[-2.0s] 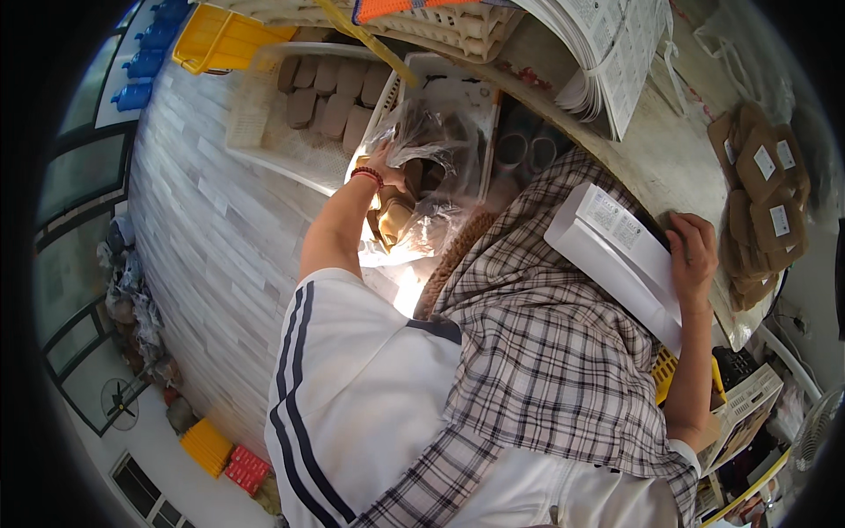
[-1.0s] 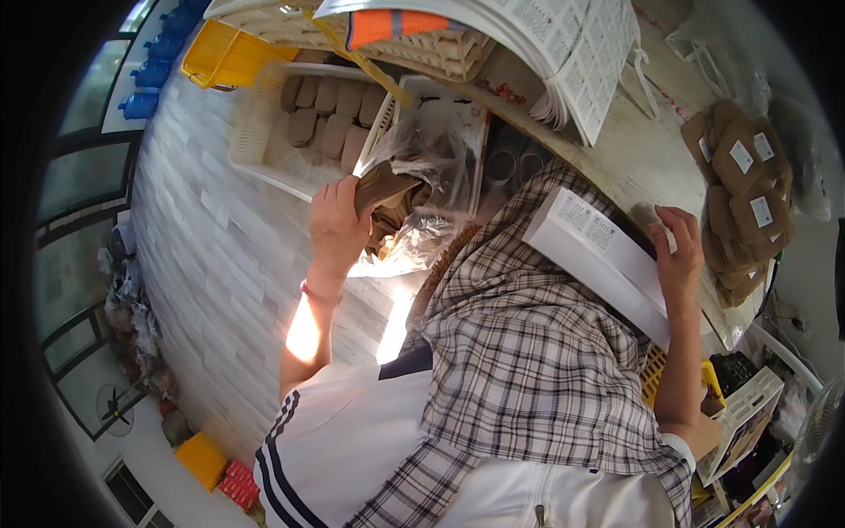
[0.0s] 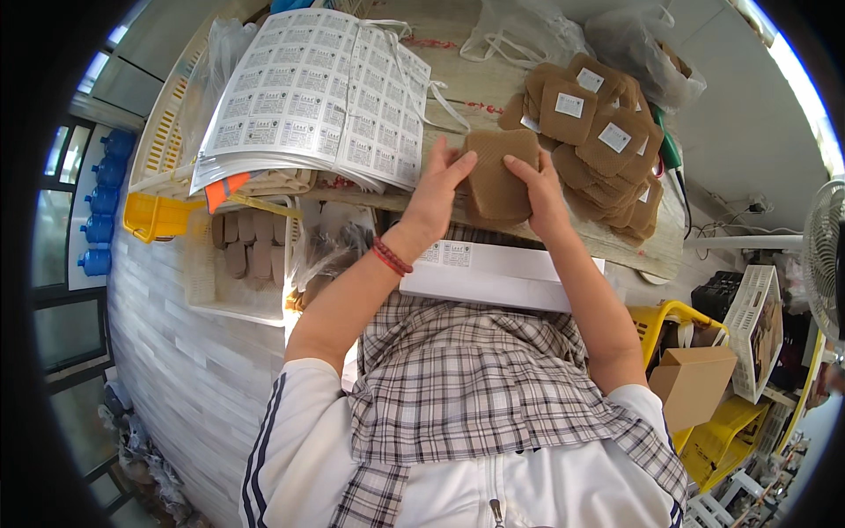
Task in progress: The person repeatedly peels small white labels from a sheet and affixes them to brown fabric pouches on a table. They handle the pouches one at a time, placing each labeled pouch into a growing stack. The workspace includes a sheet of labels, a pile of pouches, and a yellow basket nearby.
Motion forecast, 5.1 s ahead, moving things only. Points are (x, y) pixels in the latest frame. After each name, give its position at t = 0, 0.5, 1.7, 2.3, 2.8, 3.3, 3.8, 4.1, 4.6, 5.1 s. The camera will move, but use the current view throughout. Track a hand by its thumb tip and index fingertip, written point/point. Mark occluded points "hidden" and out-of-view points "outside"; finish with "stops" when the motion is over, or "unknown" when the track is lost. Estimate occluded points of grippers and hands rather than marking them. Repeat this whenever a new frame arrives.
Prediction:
small white label: (456, 253) (456, 253) (468, 279) (505, 180) stops
left hand: (469, 154)/(464, 141) (435, 260)/(439, 242) (436, 249)/(442, 238) (481, 233)/(486, 200) unknown
right hand: (510, 157)/(515, 144) (502, 171)/(543, 142) (494, 267)/(498, 263) (518, 171)/(520, 174) (516, 174)/(519, 177) (515, 174)/(519, 176) (516, 176)/(519, 178) (515, 175)/(519, 176) (512, 179)/(519, 169) (528, 166)/(530, 150)

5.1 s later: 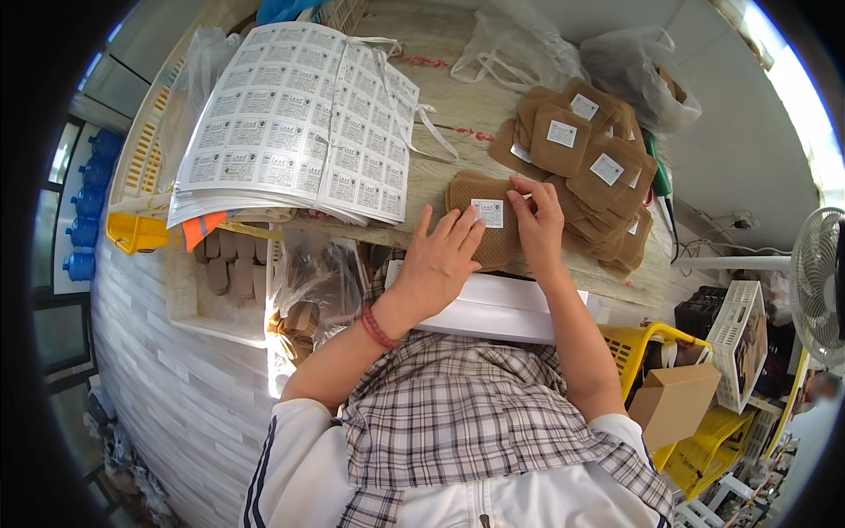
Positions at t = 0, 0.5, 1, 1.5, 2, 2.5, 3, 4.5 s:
brown fabric pouch: (483, 222) (480, 222) (505, 216) (595, 183) stops
small white label: (487, 213) (483, 213) (513, 202) (599, 181) stops
small white label: hidden hidden (411, 272) (406, 286) (418, 292) (476, 273) (491, 206) (484, 216)
left hand: (473, 268)/(482, 224) (455, 266)/(461, 232) (412, 278)/(411, 256) (407, 289)/(406, 275) (397, 287)/(414, 277) (380, 271)/(397, 256) (459, 259)/(470, 240) (467, 260)/(476, 229)
right hand: (514, 196)/(517, 179) (513, 189)/(522, 175) (541, 183)/(541, 175) (451, 273)/(457, 265) (434, 284)/(439, 280) (492, 265)/(498, 266) (500, 197)/(505, 201) (499, 207)/(506, 188)

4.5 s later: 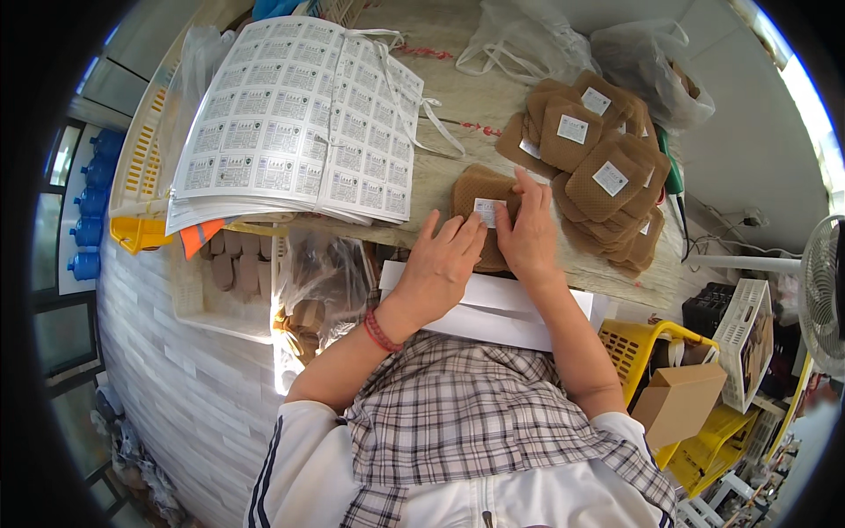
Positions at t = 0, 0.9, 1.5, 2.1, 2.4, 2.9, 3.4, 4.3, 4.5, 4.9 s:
brown fabric pouch: (486, 219) (489, 217) (622, 177) stops
small white label: (490, 213) (491, 210) (626, 175) stops
folded, nearly empty white label sheet: (483, 310) (483, 310) (490, 313) (467, 327) (554, 328) (591, 348) hidden hidden hidden hidden
full sheet of printed white labels: (302, 119) (302, 119) (302, 119) (302, 119) (302, 119) (302, 119) (302, 119) (261, 96) (184, 88) (108, 156)
left hand: (473, 258)/(482, 227) (471, 254)/(482, 211) (448, 335)/(448, 284) (423, 333)/(434, 326) (446, 340)/(465, 325) (360, 288)/(361, 278) (206, 180)/(189, 183) (140, 133)/(133, 131) (77, 176)/(71, 166) unknown
right hand: (506, 204)/(513, 184) (510, 194)/(531, 165) (572, 261)/(602, 218) (493, 354)/(495, 308) (567, 363)/(575, 357) (588, 369)/(605, 360) (551, 305)/(552, 300) (445, 303)/(443, 298) (447, 295)/(446, 287) (485, 164)/(508, 66)

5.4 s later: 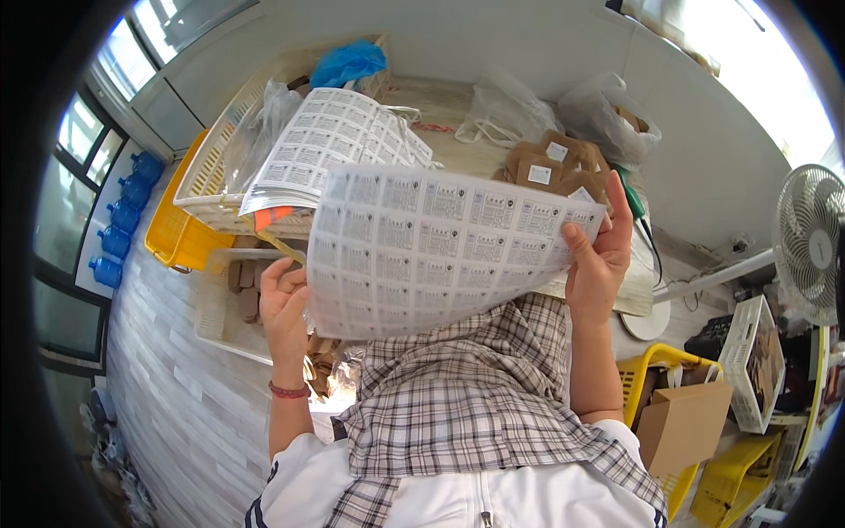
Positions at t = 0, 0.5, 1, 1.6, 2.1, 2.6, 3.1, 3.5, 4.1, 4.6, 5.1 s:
full sheet of printed white labels: (436, 251) (467, 294) (471, 303) (453, 327) (446, 338) (456, 351) (457, 342) (481, 347) (469, 346) (460, 348) (448, 350)
left hand: (303, 289)/(290, 260) (343, 250)/(339, 234) (350, 281)/(349, 268) (348, 287)/(358, 272) (492, 338)/(501, 314) (491, 339)/(490, 336) (478, 328)/(484, 311) (475, 339)/(475, 332) (451, 331)/(453, 324) (429, 334)/(433, 320) (400, 324)/(402, 319)
right hand: (565, 224)/(609, 176) (571, 277)/(582, 246) (578, 298)/(586, 274) (566, 323)/(573, 318) (563, 338)/(569, 334) (566, 349)/(569, 339) (537, 337)/(544, 332) (517, 336)/(523, 328) (485, 334)/(488, 326) (484, 330)/(485, 328) (481, 325)/(486, 323)

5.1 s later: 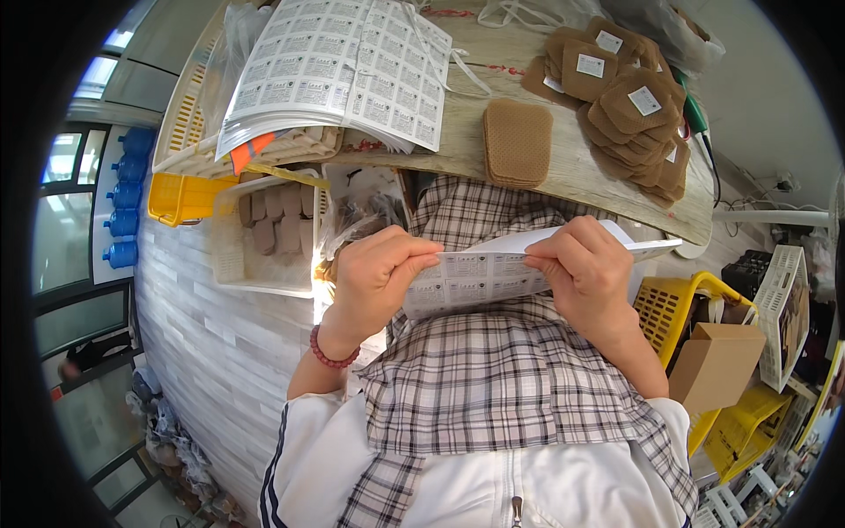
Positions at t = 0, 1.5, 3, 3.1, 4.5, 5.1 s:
small white label: hidden (576, 251) (534, 214) (534, 214) (525, 139) (521, 139)
full sheet of printed white labels: (488, 273) (484, 265) (455, 253) (454, 253) (449, 234) (449, 234)
left hand: (430, 259)/(433, 251) (405, 222)/(412, 209) (502, 208)/(500, 203) (502, 207)/(500, 203) (509, 188)/(504, 186) (508, 189)/(505, 184)
right hand: (534, 256)/(542, 256) (582, 238)/(583, 228) (547, 211)/(547, 202) (547, 211)/(547, 202) (543, 132)/(544, 134) (539, 132)/(541, 131)

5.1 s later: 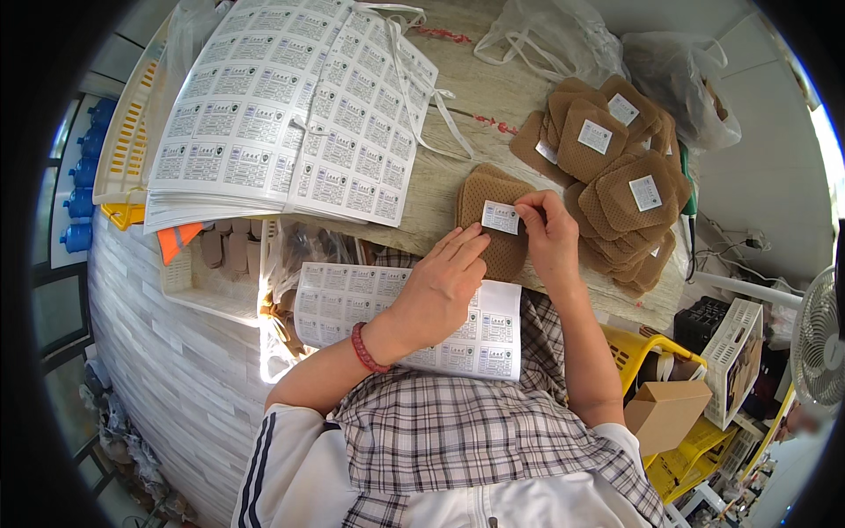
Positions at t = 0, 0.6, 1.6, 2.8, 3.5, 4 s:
brown fabric pouch: (495, 223) (495, 223) (497, 220) (627, 202) stops
small white label: (499, 218) (499, 219) (500, 211) (632, 199) stops
full sheet of printed white labels: (407, 319) (407, 319) (407, 319) (415, 336) stops
left hand: (476, 280)/(473, 273) (469, 277)/(472, 271) (475, 273)/(468, 271) (456, 298)/(456, 292) (462, 288)/(460, 284) (468, 292)/(464, 290)
right hand: (520, 207)/(523, 205) (518, 207)/(523, 204) (525, 193)/(533, 180) (504, 306)/(507, 298) (515, 312)/(509, 298) (513, 308)/(516, 304)

